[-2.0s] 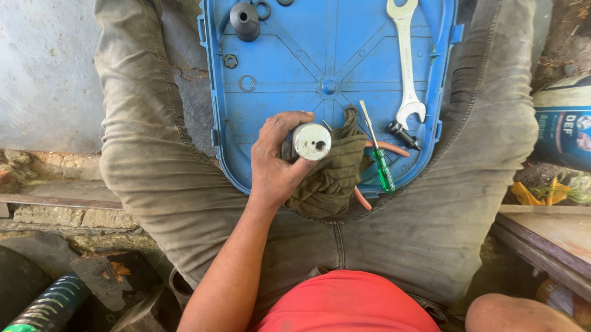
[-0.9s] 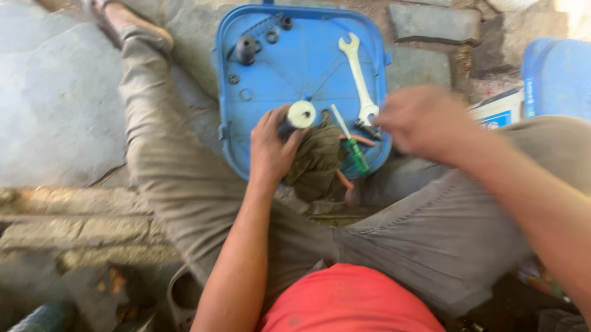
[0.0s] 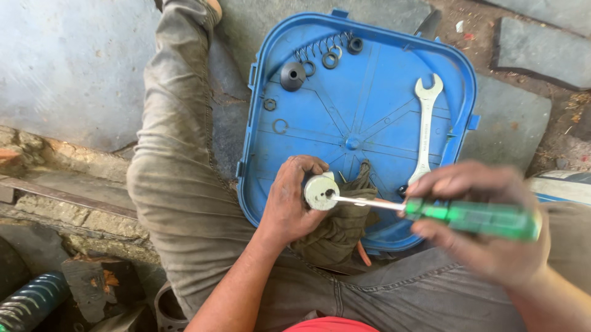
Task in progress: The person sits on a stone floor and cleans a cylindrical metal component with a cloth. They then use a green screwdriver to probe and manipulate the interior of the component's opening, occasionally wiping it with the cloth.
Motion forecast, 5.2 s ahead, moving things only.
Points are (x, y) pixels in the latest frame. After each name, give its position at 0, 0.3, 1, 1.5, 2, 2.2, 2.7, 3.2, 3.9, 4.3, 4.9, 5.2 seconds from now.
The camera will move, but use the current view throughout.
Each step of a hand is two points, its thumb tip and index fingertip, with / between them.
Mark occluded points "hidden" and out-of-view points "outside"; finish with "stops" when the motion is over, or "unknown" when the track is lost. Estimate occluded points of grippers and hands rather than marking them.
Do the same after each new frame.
cylindrical metal component: (320, 192) (321, 192) (320, 194) (323, 195) (323, 194) (324, 195) (324, 196) (324, 195) (327, 193) (320, 174) (357, 136) (366, 128)
green-handled screwdriver: (434, 211) (427, 229) (406, 231) (376, 251) (397, 250) (407, 246) (477, 203) (462, 168) (467, 157) (494, 138) (578, 109) outside
left hand: (330, 194)/(316, 169) (334, 192)/(317, 169) (335, 194)/(327, 169) (338, 197)/(327, 175) (341, 197)/(328, 174) (341, 198)/(328, 175) (333, 195)/(328, 173) (332, 195)/(327, 173) (329, 197)/(331, 172) (341, 183)/(337, 159) (381, 153)/(376, 125) (385, 159)/(387, 114)
right hand: (422, 226)/(449, 185) (408, 242)/(425, 208) (383, 241)/(401, 205) (382, 272)/(384, 249) (382, 258)/(382, 228) (395, 256)/(387, 224) (475, 214)/(481, 192) (480, 172)/(472, 153) (476, 161)/(478, 142) (527, 148)/(521, 126) outside outside

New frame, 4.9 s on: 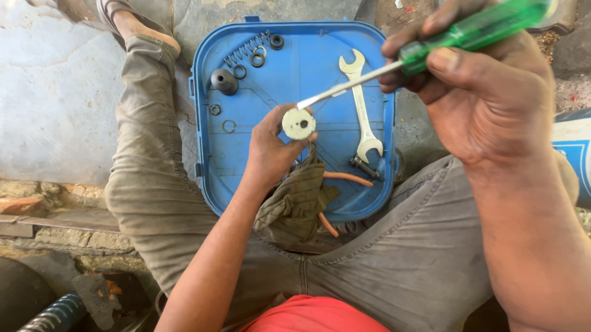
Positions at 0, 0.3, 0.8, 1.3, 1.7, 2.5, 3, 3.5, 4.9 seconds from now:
green-handled screwdriver: (420, 57) (445, 49) (426, 47) (391, 77) (385, 110) (432, 77) (432, 87) (411, 93) (347, 123)
left hand: (316, 134)/(305, 110) (316, 138)/(306, 98) (269, 131)/(256, 94) (281, 161)/(271, 150) (255, 136)/(274, 138) (265, 125)/(284, 133) (268, 130)/(295, 129) (299, 170)/(286, 159) (320, 167)/(319, 162)
right hand: (443, 60)/(440, 40) (467, 49)/(463, 18) (442, 43)/(438, 15) (409, 78)/(404, 57) (406, 120)/(408, 101) (456, 89)/(460, 61) (457, 98)/(460, 77) (430, 104)/(431, 76) (325, 144)/(356, 107)

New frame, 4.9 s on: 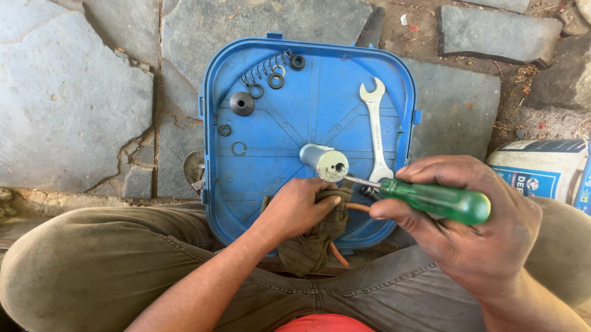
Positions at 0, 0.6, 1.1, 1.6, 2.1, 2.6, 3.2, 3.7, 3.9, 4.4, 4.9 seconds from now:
green-handled screwdriver: (406, 192) (397, 192) (379, 197) (358, 220) (366, 224) (383, 214) (379, 214) (397, 211) (404, 182) (404, 179) (401, 192)
left hand: (338, 200)/(333, 193) (338, 198)/(333, 189) (334, 184)/(323, 187) (330, 180)/(324, 150) stops
right hand: (379, 210)/(418, 177) (363, 208)/(413, 180) (343, 207)/(389, 184) (332, 228)/(364, 208) (345, 237)/(366, 216) (365, 226)/(378, 200) (362, 226)/(374, 197) (388, 223)/(387, 203) (395, 194)/(400, 169) (379, 189)/(385, 170) (383, 202)/(381, 180)

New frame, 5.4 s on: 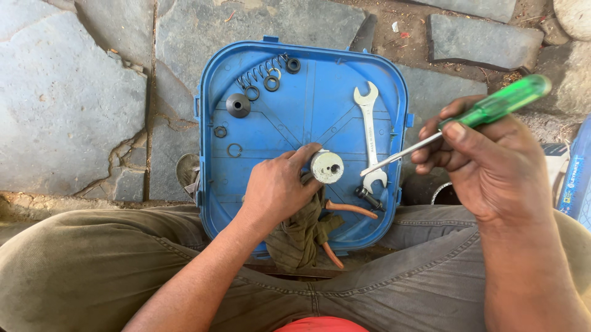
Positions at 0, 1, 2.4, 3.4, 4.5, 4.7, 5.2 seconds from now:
green-handled screwdriver: (457, 124) (401, 184) (395, 168) (423, 179) (401, 194) stops
olive cloth rag: (298, 237) (301, 230) (325, 234) (305, 229) stops
left hand: (321, 181)/(316, 146) (308, 211)/(304, 207) (327, 212)/(327, 219) (312, 190)/(297, 150) (315, 185)/(313, 153) stops
right hand: (455, 127)/(448, 115) (399, 205)/(388, 178) (377, 181)/(383, 171) (409, 190)/(425, 165) (400, 229)/(430, 176) (409, 225)/(440, 183) (428, 225)/(436, 189)

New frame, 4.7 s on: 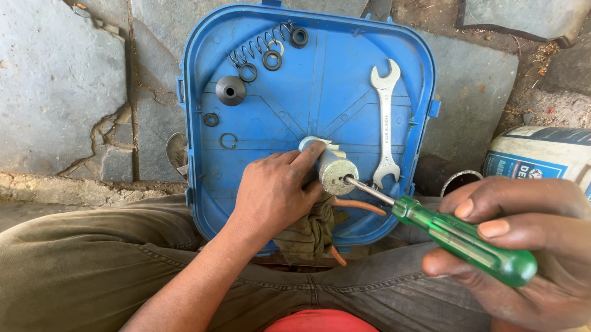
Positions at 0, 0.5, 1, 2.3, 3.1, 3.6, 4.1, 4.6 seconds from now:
green-handled screwdriver: (429, 222) (429, 220) (418, 223) (414, 222) (490, 174) (451, 193) (405, 188) (423, 193)
olive cloth rag: (307, 231) (307, 231) (307, 231) (307, 231) (307, 231) (314, 227) (332, 241) (325, 247)
left hand: (319, 182)/(318, 145) (318, 182)/(319, 144) (320, 183)/(318, 146) (325, 177)/(317, 139) (306, 191)/(277, 143) (306, 214)/(312, 203) (322, 196)/(321, 204) (321, 194)/(322, 205)
right hand: (435, 254)/(487, 217) (460, 257)/(483, 225) (429, 252)/(475, 243) (436, 271)/(492, 266) outside (523, 175)/(523, 141) (451, 171)/(448, 141) (481, 162)/(483, 138)

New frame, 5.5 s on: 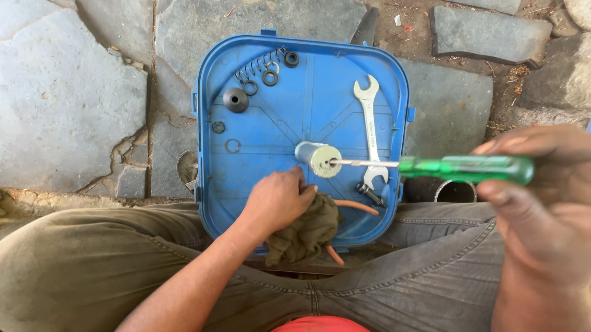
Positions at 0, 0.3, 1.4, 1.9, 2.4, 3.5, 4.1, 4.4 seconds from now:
cylindrical metal component: (319, 158) (319, 158) (321, 158) (324, 160) (327, 165) (311, 152) (321, 143) (321, 143)
green-handled screwdriver: (425, 167) (408, 172) (372, 204) (382, 174) (366, 161) hidden (405, 314) (413, 328)
olive cloth rag: (305, 231) (301, 218) stops
left hand: (313, 188)/(298, 184) (306, 174)/(286, 136) (315, 174)/(314, 142) (314, 174)/(315, 141) (315, 177)/(317, 143) (303, 167)/(299, 135) (305, 162)/(294, 134) (299, 167)/(286, 138)
right hand: (487, 184)/(516, 165) (454, 197)/(494, 165) (383, 261)/(403, 220) (419, 211)/(415, 176) (378, 179)/(384, 149) (344, 191)/(329, 177) outside/(383, 329) outside

